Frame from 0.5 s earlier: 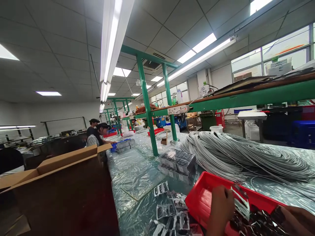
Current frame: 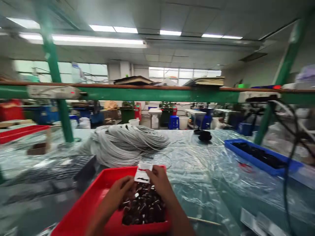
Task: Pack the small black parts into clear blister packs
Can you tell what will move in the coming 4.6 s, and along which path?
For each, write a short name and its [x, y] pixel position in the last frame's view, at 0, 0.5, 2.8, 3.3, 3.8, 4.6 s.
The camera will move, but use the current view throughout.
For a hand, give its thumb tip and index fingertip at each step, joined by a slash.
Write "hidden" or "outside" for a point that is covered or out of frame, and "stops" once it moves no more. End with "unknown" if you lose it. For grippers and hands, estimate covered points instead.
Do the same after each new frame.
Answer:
thin wooden stick: [203, 221] [203, 221] [203, 221] [203, 221] [193, 223] outside
blister pack with white backing card: [252, 222] [252, 222] [253, 221] outside outside outside
right hand: [145, 169]/[147, 175] [145, 171]/[143, 178] [256, 226]/[244, 215] outside [216, 235]/[206, 229] outside

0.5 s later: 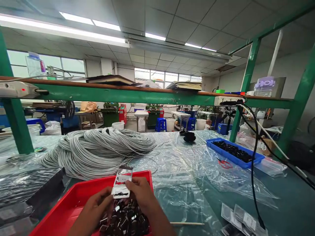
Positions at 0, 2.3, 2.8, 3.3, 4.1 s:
thin wooden stick: [187, 224] [187, 224] [187, 224] [178, 229] outside
blister pack with white backing card: [233, 218] [230, 215] outside outside outside
right hand: [125, 181]/[123, 189] [232, 218]/[223, 209] outside outside/[190, 233] outside

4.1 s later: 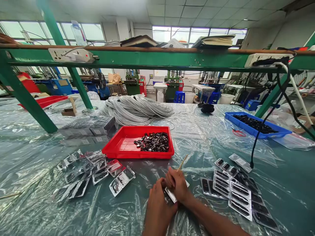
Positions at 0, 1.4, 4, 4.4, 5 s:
thin wooden stick: [182, 165] [194, 160] [185, 161] [185, 161] hidden
blister pack with white backing card: [173, 191] [178, 189] hidden hidden [152, 133]
left hand: [173, 199]/[165, 180] [179, 194]/[172, 183] unknown
right hand: [169, 167]/[175, 186] [181, 163]/[189, 179] unknown

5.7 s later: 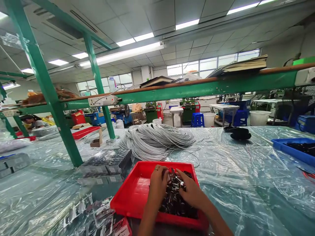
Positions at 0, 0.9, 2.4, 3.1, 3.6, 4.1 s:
blister pack with white backing card: [168, 177] [175, 182] [177, 170] [161, 166] hidden hidden
left hand: [169, 171]/[171, 172] [172, 172]/[173, 178] [175, 173]/[175, 180] [160, 169]/[158, 175] outside unknown
right hand: [179, 186]/[174, 170] [177, 173]/[174, 173] [178, 171]/[176, 181] [180, 178]/[178, 180] outside outside

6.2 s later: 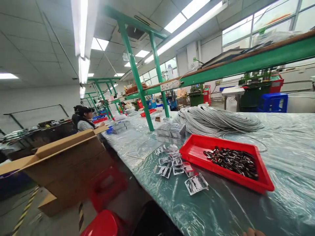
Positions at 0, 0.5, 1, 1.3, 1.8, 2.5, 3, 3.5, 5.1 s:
thin wooden stick: outside outside outside outside outside outside [284, 221] stops
blister pack with white backing card: outside outside outside outside outside outside [244, 204] [218, 155] [217, 154]

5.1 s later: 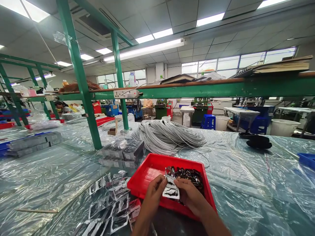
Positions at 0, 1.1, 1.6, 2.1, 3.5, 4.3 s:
blister pack with white backing card: [171, 187] [172, 173] [174, 175] [171, 173] [118, 193] [118, 193]
left hand: [167, 179]/[167, 186] [169, 181]/[170, 180] [170, 191]/[170, 186] unknown

